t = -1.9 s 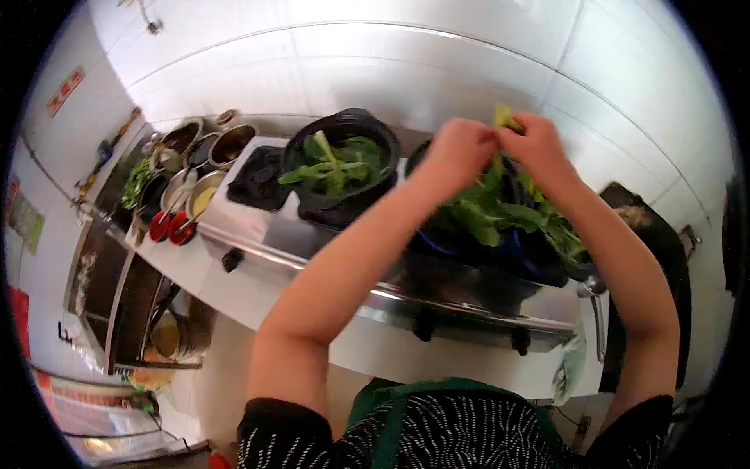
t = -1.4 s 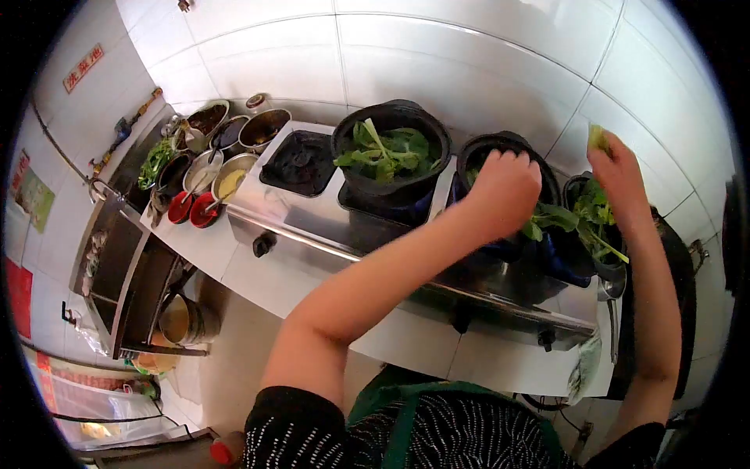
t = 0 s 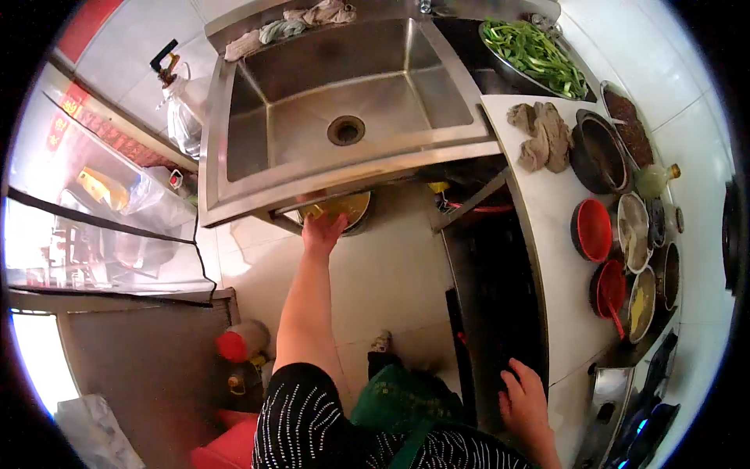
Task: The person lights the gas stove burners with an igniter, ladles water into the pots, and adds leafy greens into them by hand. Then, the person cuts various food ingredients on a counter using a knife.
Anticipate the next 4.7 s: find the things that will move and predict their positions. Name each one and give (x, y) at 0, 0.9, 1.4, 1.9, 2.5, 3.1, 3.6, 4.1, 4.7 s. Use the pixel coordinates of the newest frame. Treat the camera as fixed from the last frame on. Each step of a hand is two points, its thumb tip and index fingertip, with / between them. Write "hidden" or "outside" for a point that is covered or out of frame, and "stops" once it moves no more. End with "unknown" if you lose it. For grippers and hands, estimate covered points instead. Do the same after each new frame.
brown cleaning rag: (540, 135) (546, 134) (535, 141) (533, 143) (528, 149) (528, 149) hidden hidden hidden
bunch of leafy greens: hidden hidden (551, 50) (566, 17) outside hidden hidden hidden hidden
left hand: (306, 213)/(323, 208) (545, 130)/(555, 120) (550, 66)/(555, 61) (566, 13)/(562, 10) outside unknown
right hand: (504, 395)/(506, 373) (542, 161)/(549, 148) (548, 161)/(550, 151) (550, 165)/(554, 149) (564, 205)/(569, 187) (533, 448)/(549, 439) outside outside outside

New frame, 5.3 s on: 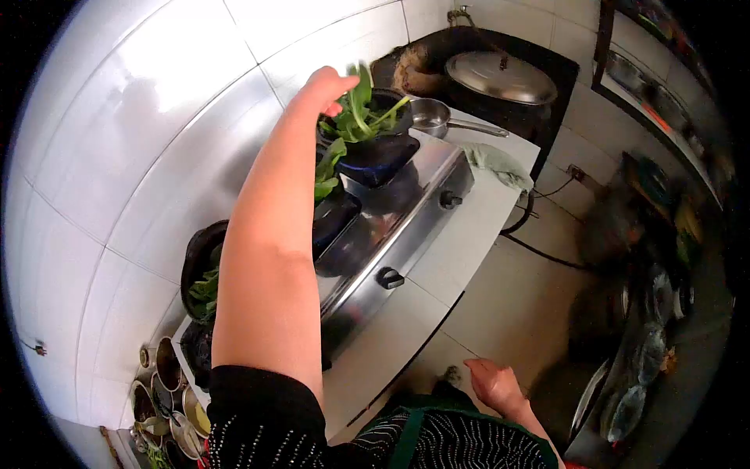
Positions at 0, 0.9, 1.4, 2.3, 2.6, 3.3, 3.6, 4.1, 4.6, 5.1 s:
plastic-lined bowl: hidden (621, 412) (621, 412) (609, 434) stops
plastic-lined bowl: hidden (646, 355) (646, 355) (644, 359) (637, 353) (635, 337) stops
small white-handled knife: hidden hidden hidden hidden hidden hidden (636, 387) (616, 373) stops
left hand: (354, 78)/(334, 87) (574, 408)/(582, 406) (636, 393)/(635, 394) (656, 359)/(656, 366) (653, 345)/(652, 346) (646, 315)/(647, 308) (670, 329)/(673, 329) (674, 350)/(678, 354) (666, 349)/(665, 342) (667, 352)/(667, 350)
right hand: (476, 375)/(469, 363) (563, 410)/(567, 406) (610, 428)/(603, 427) (603, 449)/(594, 457) unknown

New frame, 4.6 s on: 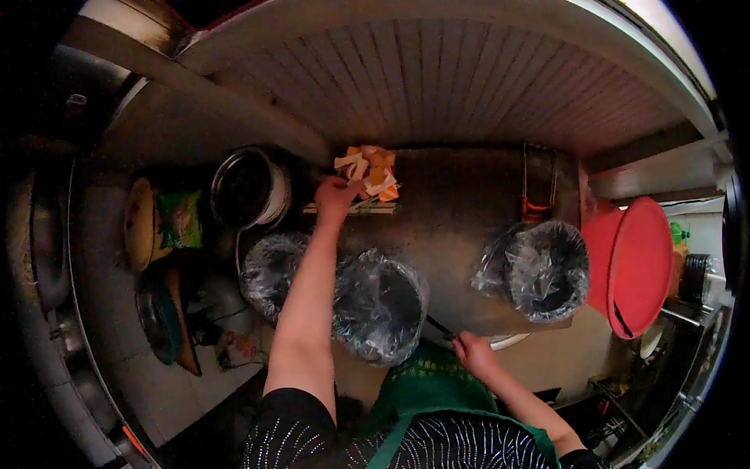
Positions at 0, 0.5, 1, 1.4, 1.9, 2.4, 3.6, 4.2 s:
small white-handled knife: (443, 329) (448, 323) (457, 321) (452, 319) (408, 195) (419, 216) (453, 274) (463, 279)
orange-and-white striped fish cake: (388, 193) (388, 193) (388, 193) (388, 193) (392, 189) (395, 208) (455, 220) (455, 220)
white bone-shaped fish cake: (361, 188) (375, 203) (445, 224) stops
golden fish tofu cube: hidden hidden (437, 218) (421, 235) stops
golden fish tofu cube: hidden hidden hidden hidden hidden hidden (380, 176) (423, 213)
left hand: (356, 183)/(344, 183) (373, 217)/(367, 210) (434, 220)/(435, 208) (380, 193)/(381, 179) (387, 186)/(394, 154) (383, 184)/(388, 163) (358, 185)/(357, 172) (413, 221)/(427, 208)
right hand: (454, 343)/(461, 343) (458, 338)/(464, 339) (466, 335)/(471, 338) (461, 333)/(466, 335) (398, 192)/(397, 199) (404, 217)/(409, 218) (446, 289)/(444, 284) (455, 294)/(454, 291)

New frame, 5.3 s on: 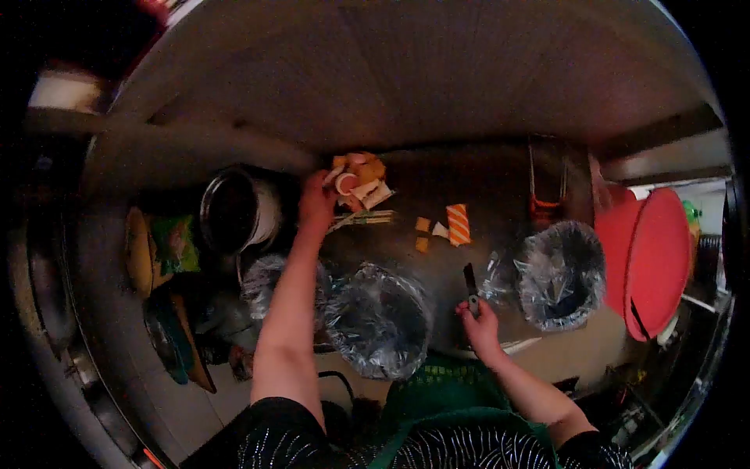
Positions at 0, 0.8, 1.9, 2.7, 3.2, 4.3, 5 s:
small white-handled knife: (471, 290) (469, 278) (469, 300) (515, 329) (507, 338) (489, 325) (487, 328)
orange-and-white striped fish cake: (458, 224) (458, 224) (458, 224) (462, 222) (473, 321) (469, 324) (467, 324)
white bone-shaped fish cake: (333, 176) (409, 223) stops
left hand: (330, 189)/(324, 171) (402, 236)/(399, 222) (419, 261)/(423, 251) (469, 238)/(454, 222) (473, 334)/(461, 318) (472, 331)/(459, 318) (465, 330)/(456, 321)
right hand: (464, 309)/(463, 306) (465, 301)/(461, 297) (473, 311)/(476, 307) (526, 333)/(525, 327) (510, 350)/(515, 345) (503, 341)/(506, 339) (494, 340)/(497, 334)

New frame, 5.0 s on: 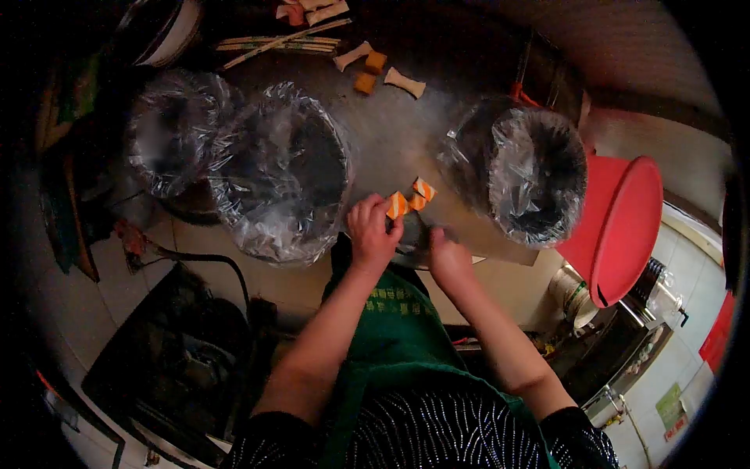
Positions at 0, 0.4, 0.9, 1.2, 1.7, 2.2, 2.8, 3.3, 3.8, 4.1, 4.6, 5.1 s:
small white-handled knife: (424, 225) (409, 210) (400, 213) (420, 235) (458, 245) (445, 250) (419, 203) (418, 201) (424, 164) (440, 160) (431, 171) (408, 194)
orange-and-white striped fish cake: (409, 199) (409, 198) (410, 197) (409, 197) (412, 145) (395, 126) stops
white bone-shaped fish cake: (404, 82) (404, 82) (404, 82) (404, 82) (404, 82) (423, 84) (409, 188) (409, 185) (394, 156) stops
golden fish tofu cube: (375, 62) (375, 62) (375, 62) (375, 62) (375, 62) (375, 62) (375, 62) (375, 62) (375, 62) (388, 107) (408, 192) (406, 194)
left hand: (396, 218)/(388, 200) (393, 226)/(382, 204) (391, 222)/(385, 204) (394, 220)/(386, 201) (412, 164)/(419, 147) (411, 83)/(415, 70) (404, 206)/(395, 185) (399, 195)/(392, 185) (402, 112)/(403, 95) (383, 58)/(382, 50) (406, 195)/(405, 171) (399, 206)/(394, 187)
right hand: (431, 244)/(435, 237) (411, 231)/(415, 226) (406, 229)/(411, 225) (429, 251)/(433, 250) (459, 262)/(465, 264) (445, 270)/(451, 270) (427, 228)/(432, 225) (427, 222)/(431, 220) (422, 185)/(428, 186) (435, 173)/(432, 174) (432, 191)/(440, 193) (410, 216)/(418, 214)

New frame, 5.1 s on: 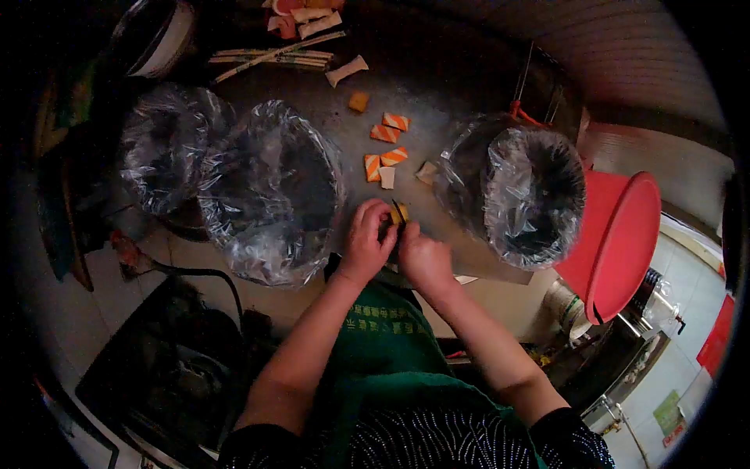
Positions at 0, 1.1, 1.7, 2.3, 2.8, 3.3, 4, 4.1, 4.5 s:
small white-handled knife: (401, 215) (437, 232) (437, 232) (388, 228) (427, 231) (384, 109) (402, 57) stops
golden fish tofu cube: (359, 101) (359, 101) (371, 165) (382, 225) (389, 215) (394, 197) (392, 199) (392, 199) (390, 205)
golden fish tofu cube: (400, 215) (406, 195) (406, 195) (406, 195) (406, 195) (406, 195) (406, 195) (406, 195) (406, 212)
left hand: (392, 227)/(387, 208) (344, 89)/(342, 79) (388, 237)/(389, 208) (375, 238)/(368, 221) (382, 231)/(374, 210) (389, 217)/(379, 186) (379, 221)/(373, 191) (380, 221)/(375, 194) (388, 217)/(383, 199)
right hand: (403, 238)/(411, 236) (432, 247)/(433, 254) (429, 250)/(432, 256) (391, 248)/(397, 246) (421, 256)/(424, 251) (409, 135)/(408, 123) (434, 145)/(434, 133) (430, 201)/(430, 189) (404, 223)/(416, 206)

